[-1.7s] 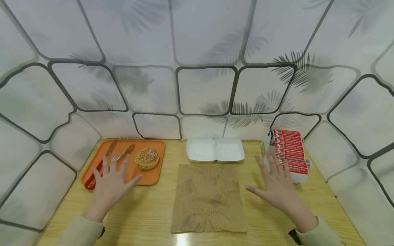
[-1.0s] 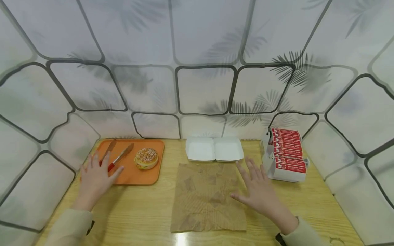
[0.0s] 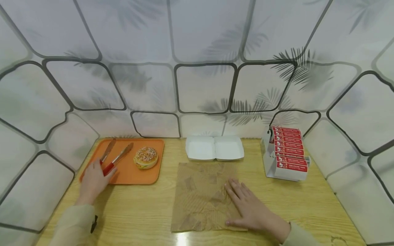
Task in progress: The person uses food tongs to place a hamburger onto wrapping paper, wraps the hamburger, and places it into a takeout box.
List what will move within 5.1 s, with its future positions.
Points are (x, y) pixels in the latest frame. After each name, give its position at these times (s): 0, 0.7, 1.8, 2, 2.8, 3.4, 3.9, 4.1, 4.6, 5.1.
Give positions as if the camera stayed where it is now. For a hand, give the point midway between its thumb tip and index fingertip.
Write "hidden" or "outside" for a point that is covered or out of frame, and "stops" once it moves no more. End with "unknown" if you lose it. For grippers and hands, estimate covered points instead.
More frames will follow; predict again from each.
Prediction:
red-handled metal food tongs: (109, 163) (109, 162) (104, 162) (105, 164) (116, 173) (118, 179) (122, 179) (123, 179) (124, 179) (126, 178)
left hand: (109, 163) (107, 169) (100, 168) (100, 169) (112, 180) (115, 185) (120, 184) stops

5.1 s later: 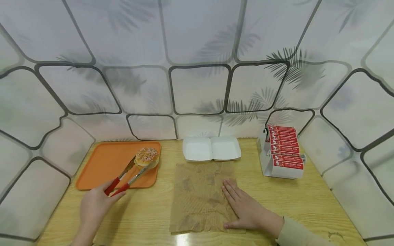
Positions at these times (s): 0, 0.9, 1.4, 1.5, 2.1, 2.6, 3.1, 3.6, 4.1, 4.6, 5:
red-handled metal food tongs: (123, 181) (148, 184) (165, 191) (169, 194) (178, 204) (178, 205) (179, 206) (176, 200) (165, 190) (149, 181) (140, 178)
sesame-seed hamburger: (147, 158) (175, 161) (194, 171) (197, 175) (207, 187) (208, 190) stops
left hand: (120, 188) (144, 190) (161, 197) (165, 200) (174, 209) (175, 210) (176, 210) (172, 205) (161, 194) (145, 187) (136, 184)

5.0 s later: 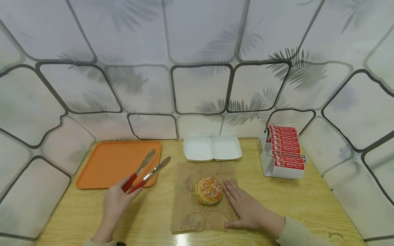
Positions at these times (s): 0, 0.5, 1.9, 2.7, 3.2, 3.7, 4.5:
red-handled metal food tongs: (140, 178) (131, 173) (123, 173) stops
left hand: (137, 183) (127, 179) (121, 177) (129, 167) (150, 166) (168, 165) (176, 168)

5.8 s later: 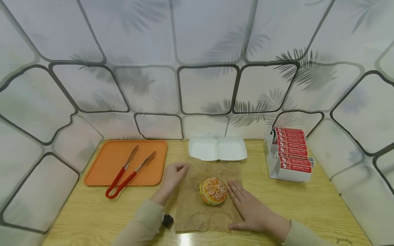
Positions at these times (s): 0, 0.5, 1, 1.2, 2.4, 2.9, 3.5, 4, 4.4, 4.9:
brown wrapping paper: (211, 206) (211, 206) (212, 207) (213, 207) (214, 203) (215, 203) (215, 201) (214, 192) (214, 190) (214, 189)
left hand: (189, 165) (200, 169) (215, 181) (216, 188) (213, 190) (213, 190) (214, 193) (214, 193) (212, 192) (209, 189)

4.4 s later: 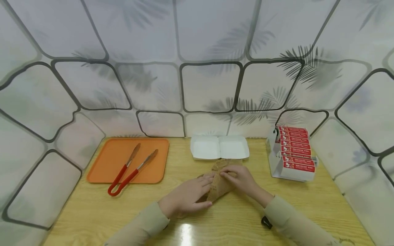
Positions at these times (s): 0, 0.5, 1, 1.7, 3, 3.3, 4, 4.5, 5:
right hand: (220, 174) (219, 172) (216, 171) (214, 170) (243, 161) (244, 163) (240, 163) (237, 162) (238, 158)

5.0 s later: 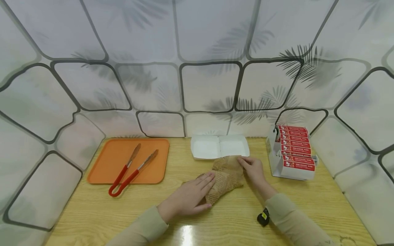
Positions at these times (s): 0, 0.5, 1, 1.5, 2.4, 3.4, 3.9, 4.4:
brown wrapping paper: (219, 185) (219, 185) (218, 185) (216, 186) (212, 189) (209, 189) stops
right hand: (238, 157) (236, 156) (227, 158) (220, 166) (213, 175) (211, 181) (209, 186) (213, 193)

